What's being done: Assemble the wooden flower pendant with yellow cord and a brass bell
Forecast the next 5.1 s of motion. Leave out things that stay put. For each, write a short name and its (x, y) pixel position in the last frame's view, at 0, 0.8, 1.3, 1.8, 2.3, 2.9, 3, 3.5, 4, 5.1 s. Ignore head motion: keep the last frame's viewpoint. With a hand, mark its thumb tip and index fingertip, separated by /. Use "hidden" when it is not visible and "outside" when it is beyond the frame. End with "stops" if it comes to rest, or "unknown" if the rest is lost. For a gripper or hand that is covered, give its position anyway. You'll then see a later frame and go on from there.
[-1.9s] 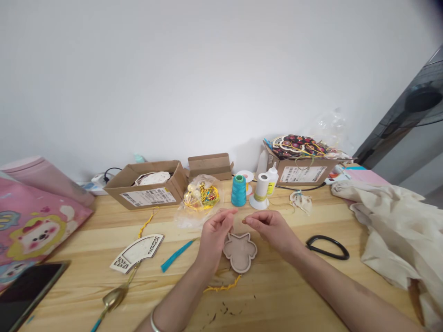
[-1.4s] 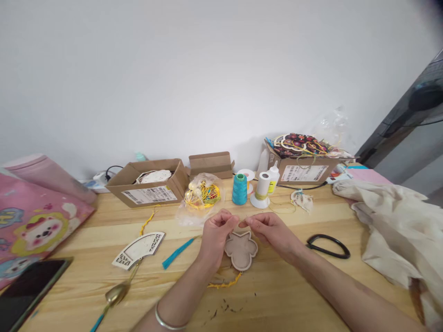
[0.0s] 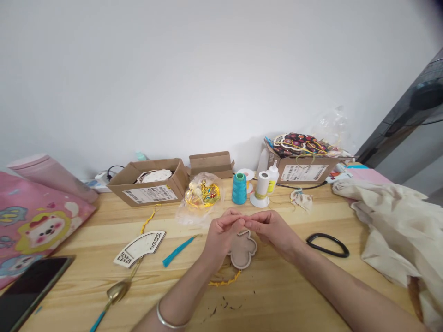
wooden flower pendant with yellow cord: (242, 250) (242, 250) (242, 250) (242, 250) (239, 235) (234, 216) (233, 215) (237, 221) stops
thin gold thread: (244, 221) (241, 221) (237, 217) (256, 205) (258, 204) (249, 215) stops
left hand: (245, 220)/(250, 218) (238, 216)/(236, 230) (224, 208)/(226, 227) (245, 241)/(248, 216) (244, 251)/(244, 216) (222, 211)/(236, 204) (221, 211)/(236, 203) (226, 222)/(234, 202) (227, 222)/(235, 201) (229, 225)/(235, 202)
right hand: (243, 222)/(238, 225) (243, 224)/(237, 223) (248, 216)/(244, 219) (260, 202)/(253, 205) (260, 203)/(255, 205) (255, 216)/(251, 220) (254, 217)/(250, 221) (255, 215)/(253, 220) (255, 216)/(253, 222) (253, 216)/(249, 218)

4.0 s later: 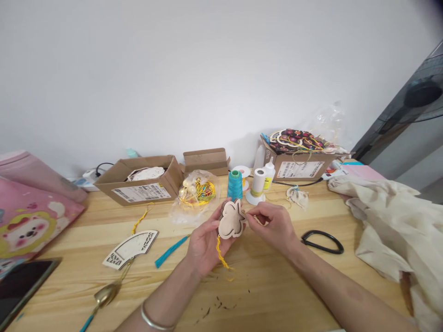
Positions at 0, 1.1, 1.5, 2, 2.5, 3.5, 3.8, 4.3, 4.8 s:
wooden flower pendant with yellow cord: (232, 220) (232, 221) (234, 222) (234, 221) (234, 220) (240, 233) (239, 227) (237, 221) (238, 222)
left hand: (221, 221)/(229, 200) (223, 224)/(229, 200) (227, 228)/(231, 201) (230, 234)/(231, 202) (236, 238)/(232, 200) (237, 251)/(242, 211) (235, 243)/(242, 209) (235, 233)/(233, 200) (236, 233)/(234, 201)
right hand: (250, 214)/(248, 220) (248, 215)/(244, 216) (249, 215)/(244, 217) (250, 214)/(244, 214) (248, 217)/(241, 208) (248, 211)/(242, 220) (247, 217)/(242, 218) (247, 214)/(237, 213) (246, 216)/(245, 220)

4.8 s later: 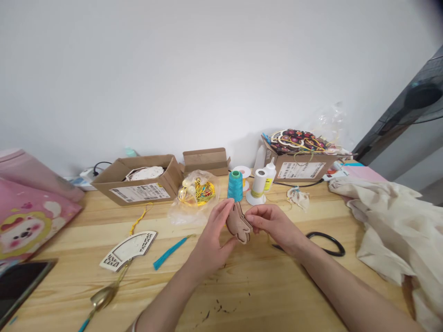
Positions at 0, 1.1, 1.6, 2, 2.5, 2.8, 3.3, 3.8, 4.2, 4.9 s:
right hand: (247, 217)/(245, 221) (246, 217)/(245, 221) (246, 217)/(245, 219) (245, 217)/(246, 220) (247, 215)/(243, 216) (246, 217)/(243, 216) (245, 217)/(245, 218) (247, 216)/(243, 212) (247, 216)/(246, 208) (249, 218)/(245, 217)

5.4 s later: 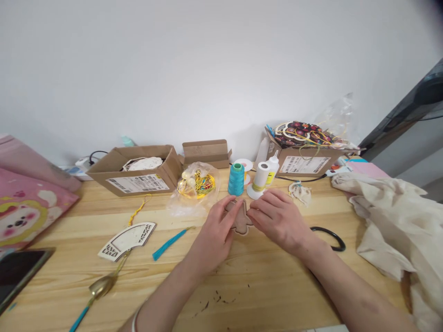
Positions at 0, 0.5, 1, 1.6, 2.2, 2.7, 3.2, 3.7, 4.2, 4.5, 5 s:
wooden flower pendant with yellow cord: (240, 218) (237, 216) (237, 218) (236, 216) (232, 248) (228, 256) (233, 258) (235, 261) (233, 247) (233, 244) (236, 253)
thin gold thread: (249, 211) (255, 196) (249, 209) (256, 204) (242, 228) (250, 215) (241, 217) stops
left hand: (226, 227)/(245, 201) (232, 228)/(237, 196) (233, 230)/(240, 197) (230, 229)/(238, 196) (230, 253)/(238, 219) (246, 224)/(246, 236) (249, 223)/(250, 237) (248, 224)/(255, 229) (241, 218)/(248, 219) (245, 218)/(250, 214) (248, 221)/(250, 240)
right hand: (251, 213)/(250, 217) (261, 193)/(255, 195) (252, 213)/(233, 200) (261, 200)/(267, 211) (243, 231)/(250, 233) (260, 192)/(254, 204) (243, 216)/(239, 225) (245, 214)/(243, 215) (250, 215)/(250, 216) (245, 220)/(245, 215) (246, 219)/(245, 216)

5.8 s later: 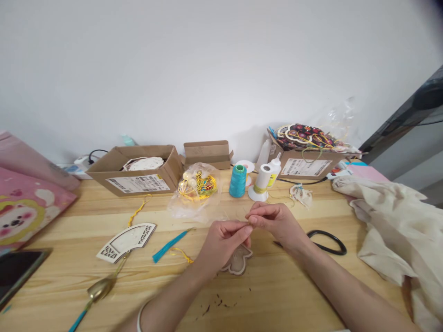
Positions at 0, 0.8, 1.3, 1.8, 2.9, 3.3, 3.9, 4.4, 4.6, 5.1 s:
wooden flower pendant with yellow cord: (237, 258) (234, 261) (233, 262) (236, 262) (240, 230) (226, 224) (237, 229) (231, 230) (232, 229) (236, 235)
thin gold thread: (248, 219) (247, 219) (247, 221) (256, 228) (234, 244) (227, 216) (238, 210) (237, 211) (236, 212) (241, 219)
left hand: (251, 227)/(250, 247) (244, 220)/(245, 234) (248, 222)/(248, 238) (261, 237)/(262, 248) (234, 250)/(238, 258) (225, 216)/(236, 219) (238, 208)/(240, 211) (233, 206)/(239, 209) (235, 207)/(239, 208) (244, 228)/(243, 214)
right hand: (248, 220)/(247, 218) (248, 223)/(241, 215) (249, 223)/(243, 220) (256, 226)/(256, 226) (237, 254)/(231, 259) (227, 226)/(228, 230) (243, 211)/(242, 217) stops

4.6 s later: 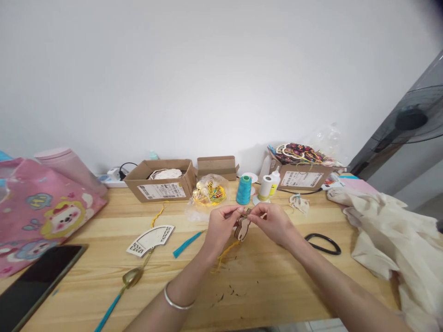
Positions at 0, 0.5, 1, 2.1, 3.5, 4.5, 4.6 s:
left hand: (245, 208)/(247, 210) (252, 225)/(251, 215) (252, 215)/(256, 228) (244, 214)/(247, 214) (239, 218)/(240, 221) stops
right hand: (249, 215)/(251, 221) (250, 216)/(250, 220) (255, 212)/(254, 217) (247, 210)/(247, 214) (243, 218)/(238, 214) (244, 217)/(241, 221) (244, 218)/(242, 222)

